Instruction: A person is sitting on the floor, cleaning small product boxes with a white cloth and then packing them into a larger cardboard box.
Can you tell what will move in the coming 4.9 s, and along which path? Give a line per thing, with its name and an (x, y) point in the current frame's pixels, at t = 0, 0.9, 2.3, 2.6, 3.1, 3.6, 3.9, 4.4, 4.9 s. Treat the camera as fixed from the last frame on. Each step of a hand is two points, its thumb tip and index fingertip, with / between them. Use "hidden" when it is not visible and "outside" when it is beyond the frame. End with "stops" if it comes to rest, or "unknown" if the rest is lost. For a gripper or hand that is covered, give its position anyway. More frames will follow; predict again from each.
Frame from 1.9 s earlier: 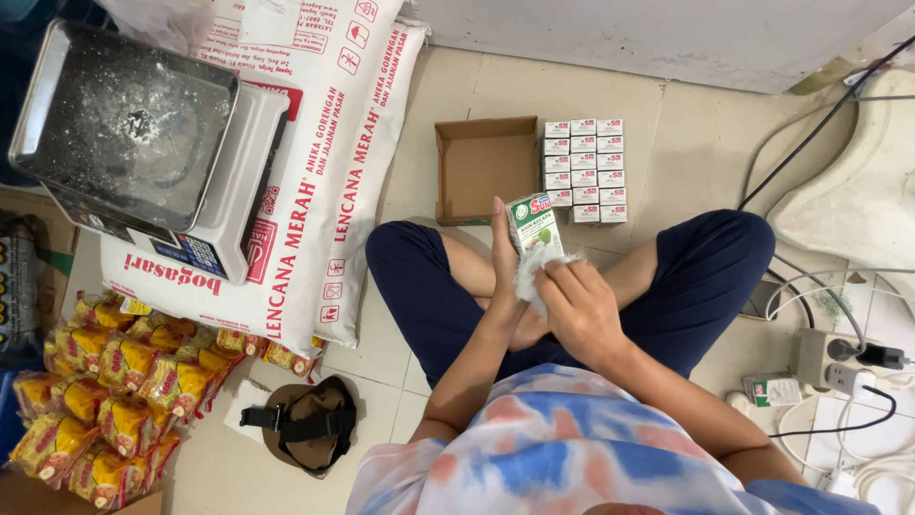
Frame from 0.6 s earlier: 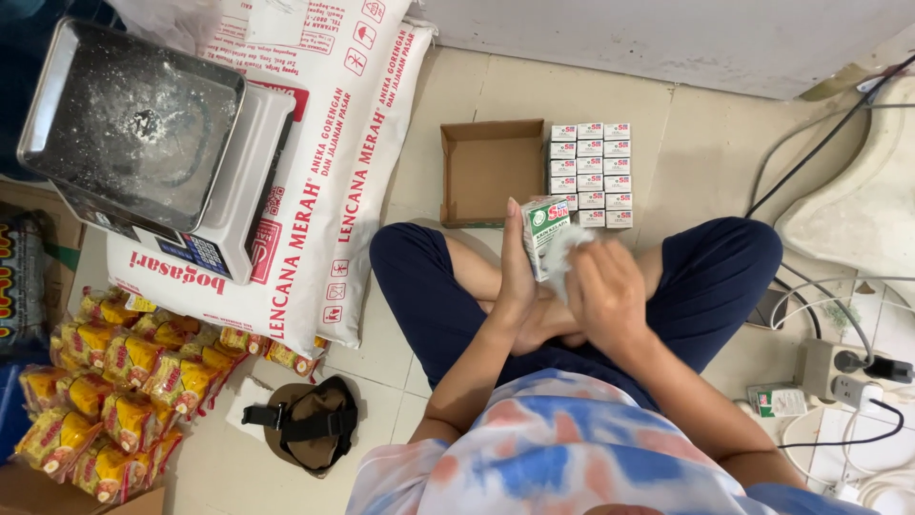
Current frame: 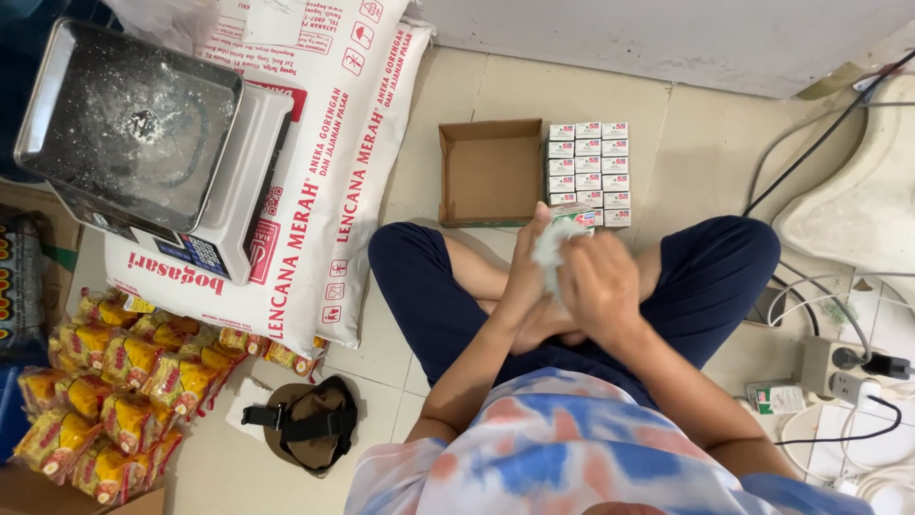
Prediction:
small green and white carton: (566, 237) (552, 248) (545, 235) (551, 249) (545, 235) (543, 230) (550, 244) (543, 236) (550, 226)
white cloth: (552, 250) (561, 226) (570, 235) (559, 229) (571, 225) (559, 246) (573, 225) (569, 225) (548, 244)
left hand: (549, 207)/(571, 213) (536, 187)/(566, 207) (531, 193)/(546, 201) (547, 200)/(559, 198) (531, 192)/(545, 188) (527, 186)/(546, 186) (538, 199)/(557, 198) (529, 195)/(547, 191) (534, 188)/(553, 186)
right hand: (565, 253)/(563, 258) (570, 229)/(567, 235) (580, 233)/(577, 241) (574, 231)/(571, 240) (583, 224)/(579, 234) (574, 239)/(570, 246) (588, 224)/(586, 232) (576, 230)/(573, 235) (561, 245)/(559, 247)

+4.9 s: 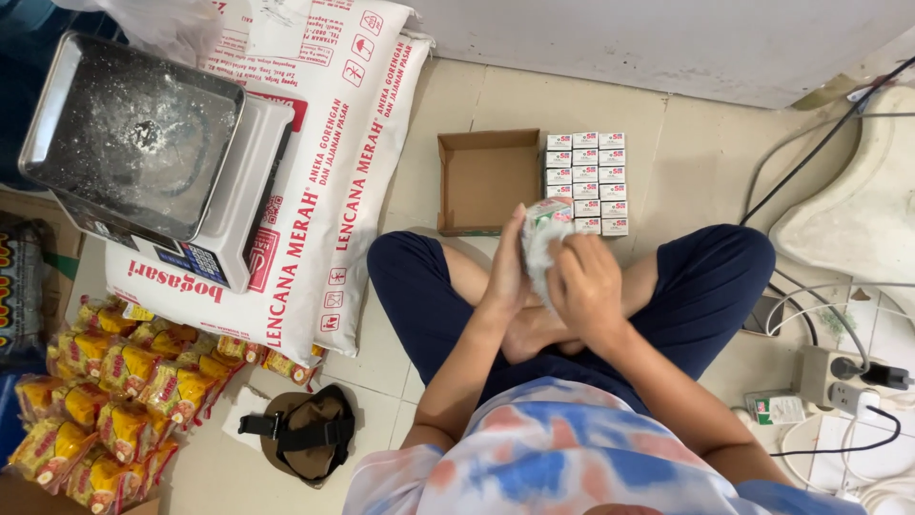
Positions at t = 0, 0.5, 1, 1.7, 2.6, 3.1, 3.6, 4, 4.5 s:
small green and white carton: (546, 233) (545, 253) (546, 260) (543, 234) (548, 250) (546, 245) stops
white cloth: (543, 252) (549, 238) (549, 231) (539, 250) (570, 235) (563, 250) (557, 256) (540, 276) (534, 276)
right hand: (556, 252)/(555, 255) (561, 241)/(558, 246) (563, 232)/(558, 237) (555, 253)/(550, 253) (579, 241)/(578, 241) (569, 254)/(570, 254) (561, 258)/(564, 260) (546, 275)/(546, 278) (541, 279)/(543, 282)

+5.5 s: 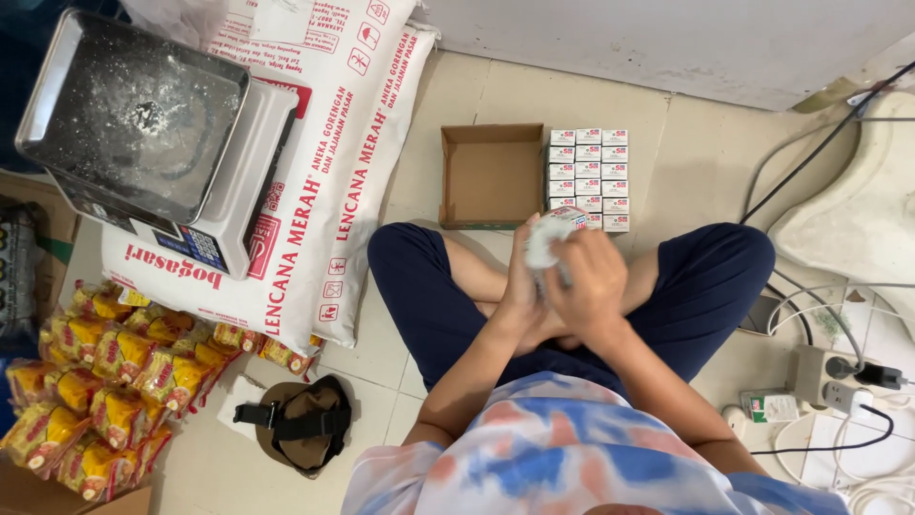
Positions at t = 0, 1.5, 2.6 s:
small green and white carton: (563, 236) (559, 237) (543, 239)
white cloth: (545, 245) (548, 266) (535, 276)
left hand: (538, 214)/(561, 214) (531, 215)/(549, 208) (519, 212)/(531, 203)
right hand: (555, 251)/(555, 250) (561, 265)/(561, 270) (544, 276)/(548, 281)

